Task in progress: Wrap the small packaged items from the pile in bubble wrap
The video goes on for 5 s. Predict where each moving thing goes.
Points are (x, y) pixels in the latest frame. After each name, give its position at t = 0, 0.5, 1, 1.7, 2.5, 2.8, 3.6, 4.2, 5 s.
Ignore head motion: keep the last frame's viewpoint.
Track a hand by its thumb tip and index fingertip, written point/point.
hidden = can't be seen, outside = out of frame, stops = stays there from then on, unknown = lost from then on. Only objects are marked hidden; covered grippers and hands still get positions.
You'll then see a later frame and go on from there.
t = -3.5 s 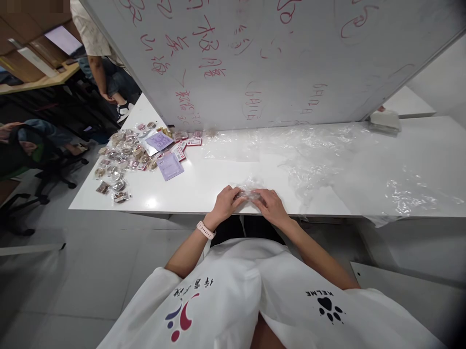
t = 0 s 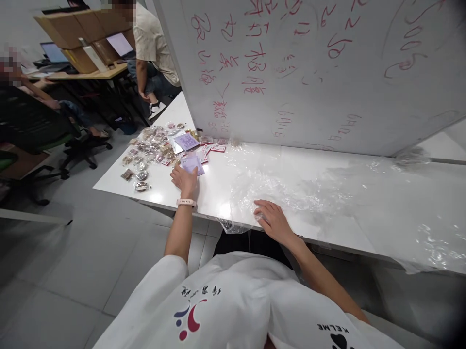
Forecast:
purple sachets: (191, 165) (184, 139) (206, 163) (244, 203) (240, 197) (239, 187) (250, 222) (255, 240) (263, 189)
clear plastic wrap sheet: (266, 192) (265, 190) (272, 191) (282, 199) (278, 191) (289, 185) stops
left hand: (196, 170)/(179, 164) (177, 140)/(179, 145) unknown
right hand: (261, 216)/(255, 216) (260, 215)/(255, 214) (259, 215)/(251, 213) (319, 186)/(311, 183) (312, 174)/(308, 179) (328, 164)/(325, 167) (280, 203)/(276, 207) (250, 246)/(242, 229) (268, 182)/(273, 174)

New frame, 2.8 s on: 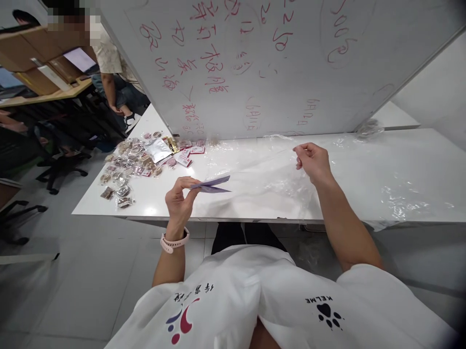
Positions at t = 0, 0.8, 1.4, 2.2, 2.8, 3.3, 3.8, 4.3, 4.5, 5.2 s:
purple sachets: (214, 184) (233, 215) (237, 230) (244, 183) (245, 196) (249, 199) (257, 199) (261, 202) (259, 199) (254, 193)
clear plastic wrap sheet: (266, 174) (261, 174) (261, 174) (261, 174) (261, 186) (267, 182) (271, 179) (277, 176) (275, 176) (273, 177)
left hand: (201, 187)/(197, 187) (225, 210)/(220, 212) (227, 225)/(225, 220) (220, 184)/(213, 183) (247, 203)/(248, 208) (251, 221)/(256, 202) (256, 212)/(259, 196) (254, 213)/(258, 204) (251, 203)/(255, 197) (256, 193)/(243, 190)
right hand: (295, 149)/(294, 152) (257, 192)/(255, 197) (235, 238)/(227, 224) (247, 175)/(252, 166) (241, 189)/(239, 180) (247, 188)/(240, 185) (312, 152)/(326, 140) (262, 212)/(257, 195) (266, 203)/(260, 194) (252, 202)/(251, 188)

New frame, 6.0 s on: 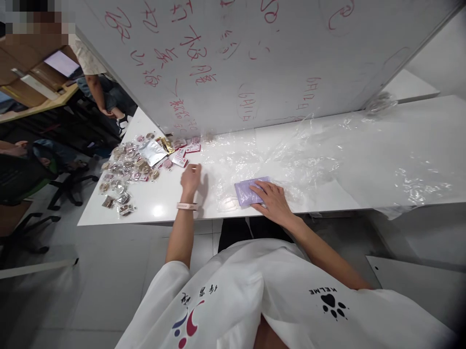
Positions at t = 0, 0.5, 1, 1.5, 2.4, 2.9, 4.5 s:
purple sachets: (251, 192) (245, 194) (249, 195) (244, 175) (240, 181) (239, 184) (243, 190)
clear plastic wrap sheet: (251, 176) (256, 180) (253, 182) (252, 181) (234, 184) (233, 186) (243, 190)
left hand: (198, 165)/(196, 168) (211, 175)/(208, 180) (253, 209)/(251, 188) (242, 171)/(233, 174) (246, 193)/(247, 186) (211, 185)/(214, 181) (242, 188)/(240, 177)
right hand: (252, 203)/(250, 188) (250, 205)/(246, 190) (251, 206)/(245, 190) (274, 167)/(273, 168) (244, 192)/(238, 179) (241, 197)/(233, 185) (257, 185)/(255, 175)

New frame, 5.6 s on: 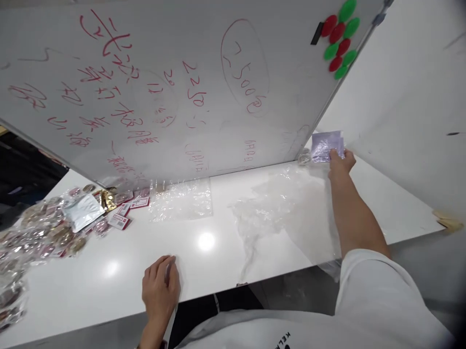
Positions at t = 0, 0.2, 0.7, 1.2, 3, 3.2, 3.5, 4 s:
purple sachets: (327, 146) (314, 150) stops
clear plastic wrap sheet: (327, 146) (314, 150) stops
clear plastic wrap sheet: (271, 211) (271, 211) (271, 211) (253, 228) (207, 245) (212, 275) (209, 278) (206, 262)
left hand: (172, 265)/(174, 258) (173, 264)/(175, 258) (174, 265)/(176, 258) (225, 263)/(215, 239) (171, 281)/(168, 258) (142, 281)/(149, 268) (183, 276)/(184, 257) (216, 304)/(213, 263)
right hand: (330, 150)/(335, 146) (319, 151)/(326, 149) (314, 144)/(329, 134) (251, 233)/(248, 232) (249, 233)/(249, 217) (271, 264)/(265, 243) (250, 254)/(243, 246) (226, 217)/(228, 219)

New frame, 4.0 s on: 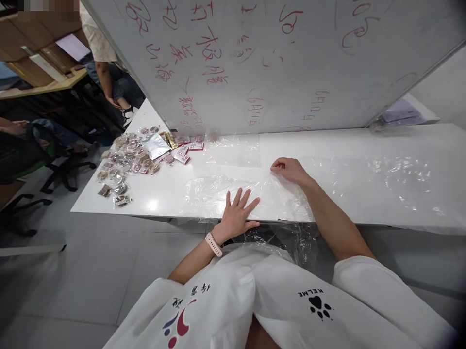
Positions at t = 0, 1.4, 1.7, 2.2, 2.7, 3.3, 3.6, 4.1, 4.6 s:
clear plastic wrap sheet: (251, 200) (238, 197) stops
silver and green foil pouch: (156, 145) (156, 145) (156, 145) hidden hidden (198, 159) (199, 146) (202, 158) (181, 163)
left hand: (261, 226)/(259, 200) (182, 150)/(182, 147) (148, 154)/(142, 152) unknown
right hand: (275, 168)/(275, 170) (257, 194)/(252, 182) stops

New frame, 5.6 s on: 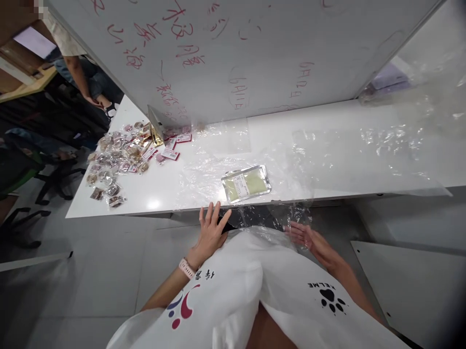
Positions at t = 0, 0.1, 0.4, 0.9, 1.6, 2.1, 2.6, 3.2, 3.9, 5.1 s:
clear plastic wrap sheet: (246, 189) (248, 192) (239, 183) (238, 177) (240, 175) (239, 178) (222, 182) (226, 180) (237, 178) (244, 190)
silver and green foil pouch: (246, 183) (246, 183) (246, 183) (243, 180) (240, 171) (240, 177) (233, 178) (232, 179) (239, 180) (244, 190)
left hand: (225, 226)/(232, 210) (232, 222)/(234, 211) (219, 193)/(220, 195) (252, 202)/(244, 175) (228, 170)/(222, 165) (247, 191)/(241, 171) (242, 192)/(241, 182) (203, 180)/(200, 177) (240, 196)/(248, 172) (235, 179)/(233, 181)
right hand: (306, 223)/(293, 229) (294, 220)/(289, 230) (275, 144)/(268, 155) (247, 179)/(241, 161) (248, 166)/(252, 160) (273, 190)/(272, 184) (239, 186)/(235, 176) (239, 185)/(234, 180) (251, 192)/(246, 174) (246, 189)/(243, 182)

